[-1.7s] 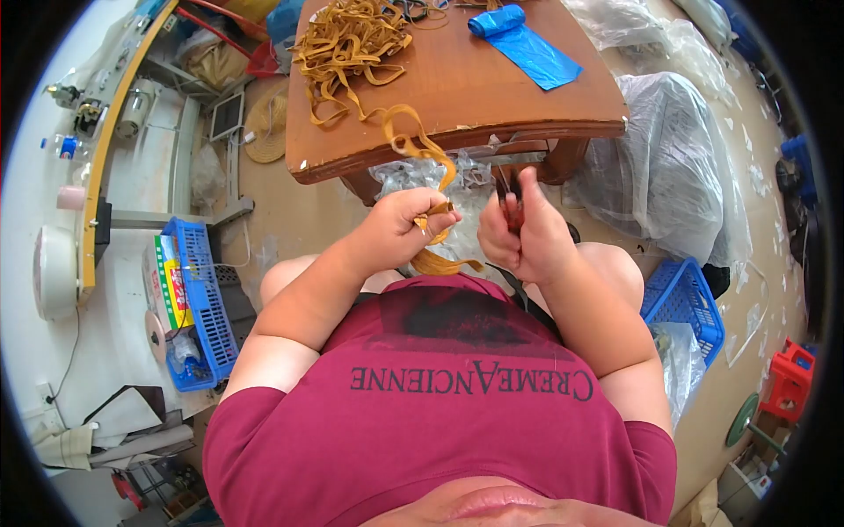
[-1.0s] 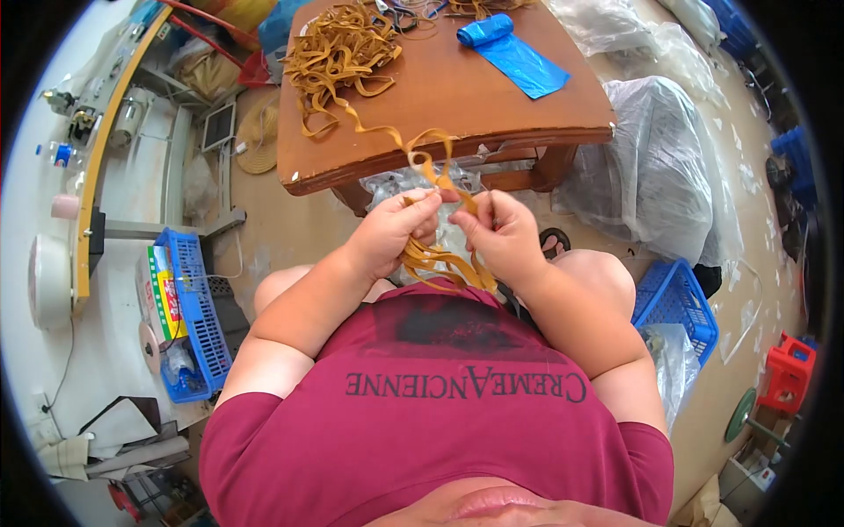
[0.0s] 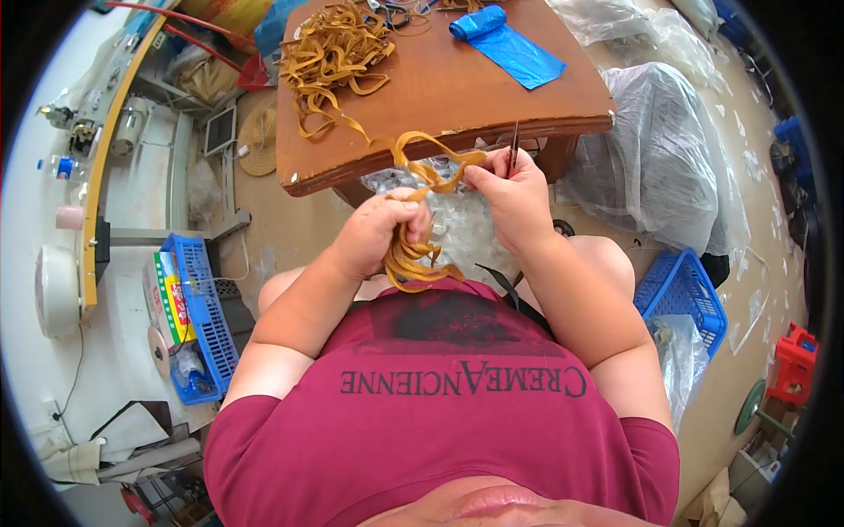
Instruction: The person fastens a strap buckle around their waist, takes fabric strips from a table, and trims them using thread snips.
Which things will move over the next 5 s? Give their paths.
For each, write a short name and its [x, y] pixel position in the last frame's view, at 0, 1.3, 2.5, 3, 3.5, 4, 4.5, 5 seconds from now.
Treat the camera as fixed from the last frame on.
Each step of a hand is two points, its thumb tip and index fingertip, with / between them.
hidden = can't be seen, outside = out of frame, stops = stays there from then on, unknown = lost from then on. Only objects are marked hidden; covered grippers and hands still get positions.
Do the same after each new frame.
red-handled thread snips: [512, 158] [471, 183] [507, 210] [564, 158] [658, 136] [594, 117] [625, 133] [655, 125]
bunch of mustard fabric strips: [411, 245] [426, 245] [415, 243] [420, 248] [383, 230] [392, 197] [418, 182] [427, 176]
piece of beige masking tape: hidden hidden [439, 184] [504, 165] [620, 130] [579, 95] [607, 106] [616, 110]
left hand: [416, 210]/[410, 231] [425, 268]/[420, 265] [416, 233]/[422, 239] [409, 234]/[406, 249] [359, 214]/[381, 225] [373, 178]/[376, 197] [406, 163]/[406, 183] [420, 160]/[415, 178]
right hand: [469, 170]/[500, 177] [438, 198]/[465, 193] [456, 213]/[500, 215] [532, 153]/[555, 171] [633, 121]/[643, 133] [600, 120]/[596, 109] [619, 122]/[625, 130] [634, 110]/[642, 125]

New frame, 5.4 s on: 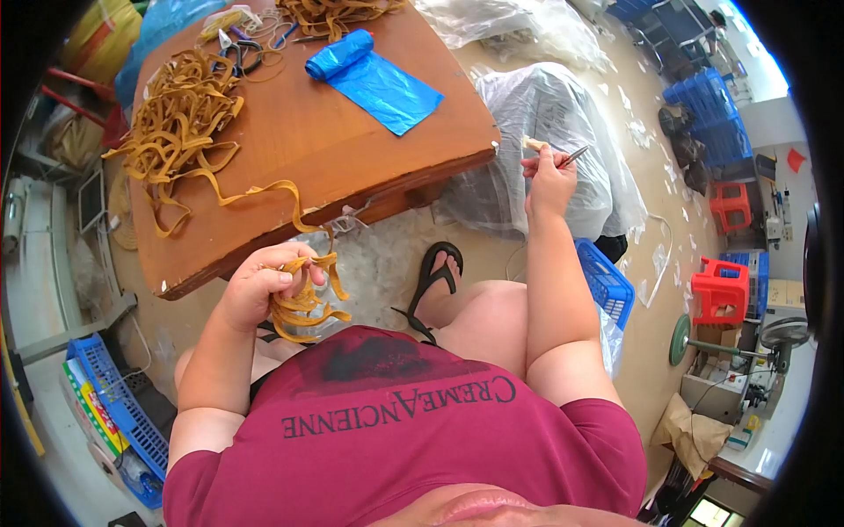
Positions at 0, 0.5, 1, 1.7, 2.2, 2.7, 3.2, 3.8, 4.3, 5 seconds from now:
red-handled thread snips: [564, 161] [545, 157] [534, 155] [528, 155] [534, 156] [526, 154] [517, 153] [540, 154] [512, 152] [523, 187]
bunch of mustard fabric strips: [298, 298] [299, 301] [295, 302] [293, 303] [294, 304] [293, 305] [289, 308] [282, 309] [279, 312] [274, 396]
piece of beige masking tape: [533, 144] [514, 140] [510, 134] [499, 141] [503, 135] [501, 139] [496, 138] [507, 142] [496, 140] [504, 150]
left hand: [285, 279]/[285, 296] [286, 285]/[304, 287] [283, 284]/[301, 285] [285, 289]/[284, 302] [288, 291]/[285, 303] [285, 282]/[285, 301] [282, 283]/[284, 302] [271, 281]/[273, 303] [269, 284]/[270, 307] [264, 380]/[269, 386]
right hand: [543, 144]/[550, 159] [526, 141]/[531, 158] [518, 137]/[524, 156] [514, 143]/[511, 144] [520, 141]/[524, 153] [517, 151]/[512, 139] [514, 152]/[506, 139] [534, 155]/[534, 154] [510, 162]/[497, 142] [476, 209]/[498, 219]

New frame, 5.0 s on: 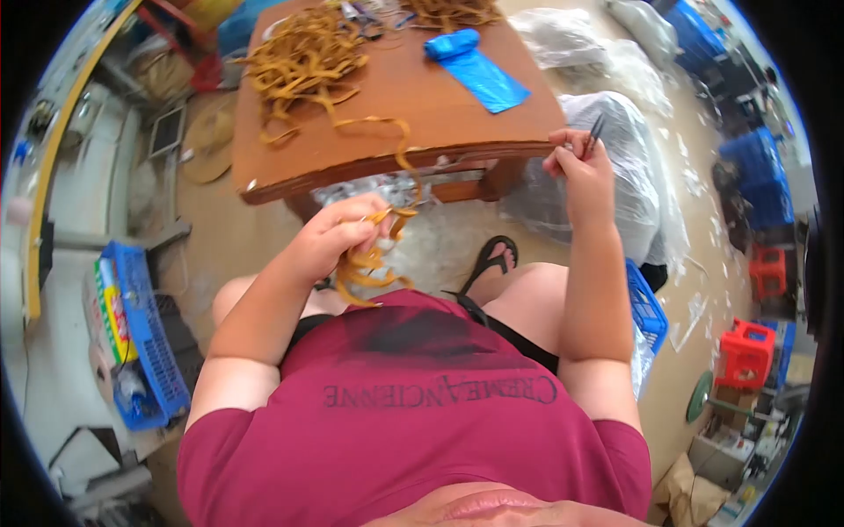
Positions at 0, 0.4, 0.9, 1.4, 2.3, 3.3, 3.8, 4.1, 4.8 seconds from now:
red-handled thread snips: [591, 141] [435, 276] [457, 251] [475, 256] [498, 222] [472, 269] [485, 230] [466, 258] [474, 250]
bunch of mustard fabric strips: [363, 256] [368, 267] [416, 257] [442, 266] [437, 261] [413, 259] [410, 247] [423, 262] [434, 263]
left hand: [365, 230]/[359, 250] [371, 241]/[372, 260] [417, 243]/[415, 248] [451, 249]/[456, 256] [431, 269]/[429, 269] [423, 212]/[413, 239] [421, 214]/[418, 206] [425, 227]/[429, 208] [447, 243]/[446, 247]
right hand: [556, 154]/[572, 162] [434, 237]/[429, 287] [466, 222]/[461, 268] [485, 231]/[482, 279] [512, 199]/[491, 242] [447, 261]/[458, 257] [465, 244]/[462, 259] [480, 220]/[455, 280] [493, 226]/[480, 274]

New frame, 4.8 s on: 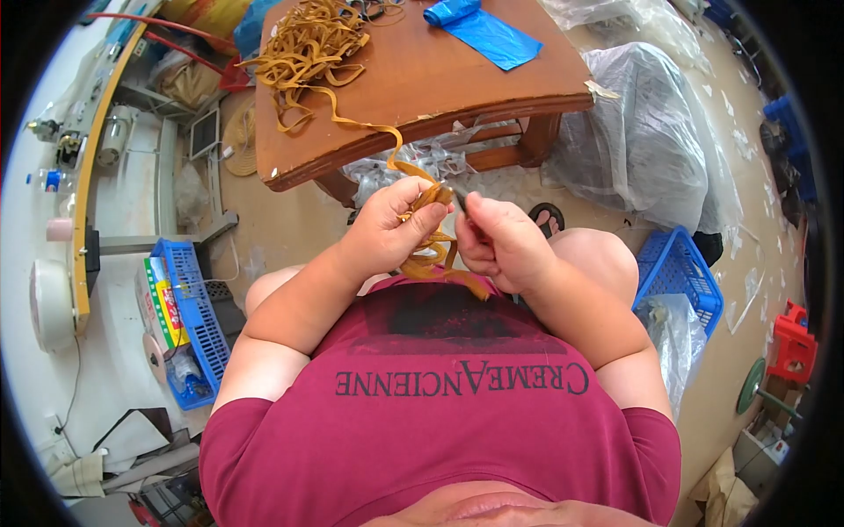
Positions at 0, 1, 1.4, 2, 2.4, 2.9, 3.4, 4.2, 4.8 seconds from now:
red-handled thread snips: [467, 213] [473, 216] [477, 198] [379, 225] [324, 243] [312, 211] [298, 174] [313, 235] [317, 203]
bunch of mustard fabric strips: [429, 231] [406, 229] [400, 198] [331, 218] [304, 236] [288, 221] [288, 235] [294, 248] [276, 227]
left hand: [439, 209]/[443, 213] [405, 175]/[411, 178] [408, 189]/[401, 179] [345, 218]/[338, 200] [312, 231]/[312, 222] [295, 217]/[294, 210] [303, 246]/[296, 235] [291, 220]/[300, 212] [268, 207]/[275, 185]
right hand: [486, 186]/[477, 240] [448, 208]/[469, 208] [449, 205]/[453, 218] [369, 186]/[382, 250] [315, 212]/[333, 261] [308, 189]/[323, 232] [275, 196]/[300, 191] [299, 246]/[310, 237] [309, 176]/[319, 216]

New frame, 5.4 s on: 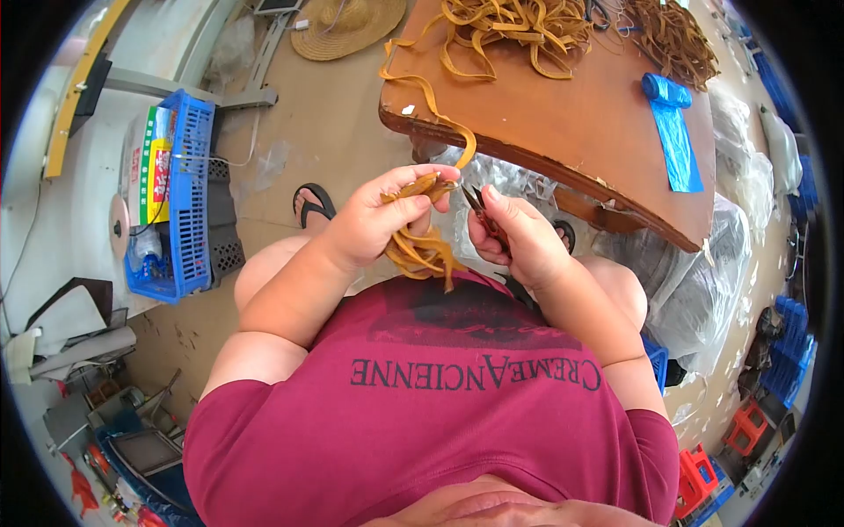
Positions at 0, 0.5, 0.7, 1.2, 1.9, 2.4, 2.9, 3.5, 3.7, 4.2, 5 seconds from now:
red-handled thread snips: [487, 220] [472, 226] [478, 225] [482, 220] [490, 211] [495, 206] [471, 215] [484, 230] [484, 224] [476, 214] [473, 207]
bunch of mustard fabric strips: [415, 231] [408, 241] [414, 244] [422, 242] [423, 217] [426, 210] [428, 219] [440, 231] [435, 226] [430, 220] [426, 220]
left hand: [427, 205]/[451, 175] [421, 213]/[455, 192] [432, 218]/[461, 202] [439, 209]/[453, 206] [432, 177]/[447, 169] [440, 182]/[441, 175] [441, 202]/[448, 152] [454, 213]/[458, 213] [448, 207]/[449, 208] stops
right hand: [487, 188]/[484, 240] [474, 197]/[474, 248] [478, 196]/[475, 247] [496, 187]/[499, 246] [473, 203]/[502, 211] [466, 215]/[474, 216] [481, 193]/[470, 244] [490, 198]/[482, 254] [490, 198]/[478, 246] [486, 200]/[482, 248] [483, 203]/[486, 247]

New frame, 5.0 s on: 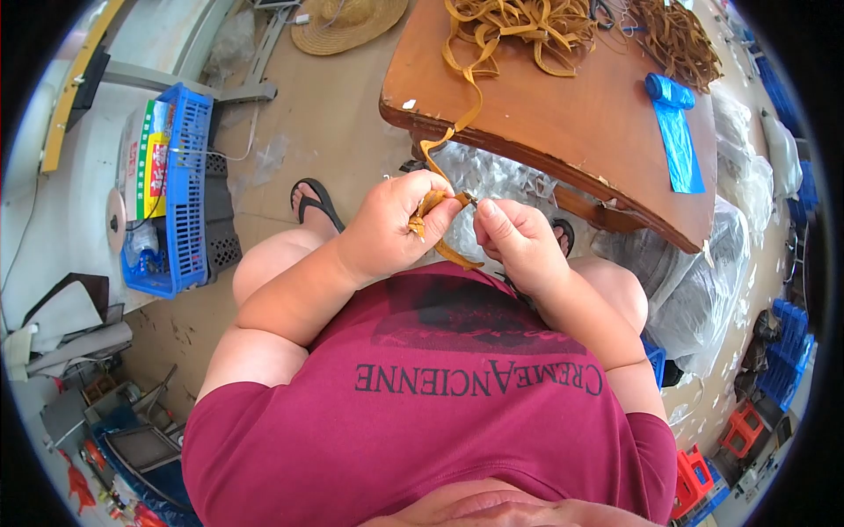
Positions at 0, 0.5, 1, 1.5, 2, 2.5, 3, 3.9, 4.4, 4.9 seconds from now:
red-handled thread snips: [475, 204] [510, 191] [489, 212] [494, 222] [471, 232] [502, 214] [530, 196] [485, 236] [512, 201] [478, 220]
bunch of mustard fabric strips: [427, 216] [462, 257] [443, 221] [439, 217] [431, 245] [434, 236] [428, 242] [443, 234] [432, 217] [432, 225]
left hand: [451, 206]/[447, 202] [470, 269]/[478, 263] [468, 200]/[478, 176] [461, 205]/[465, 156] [458, 229]/[484, 208] [461, 215]/[461, 213] [460, 233]/[459, 222] [466, 219]/[477, 194] [437, 196]/[456, 158] [434, 210]/[461, 157]
right hand: [486, 200]/[487, 245] [492, 189]/[507, 210] [451, 234]/[475, 231] [495, 196]/[484, 240] [483, 218]/[479, 267] [478, 214]/[477, 243] [533, 172]/[518, 222] [450, 254]/[483, 249] [473, 215]/[492, 226] [488, 190]/[480, 248]

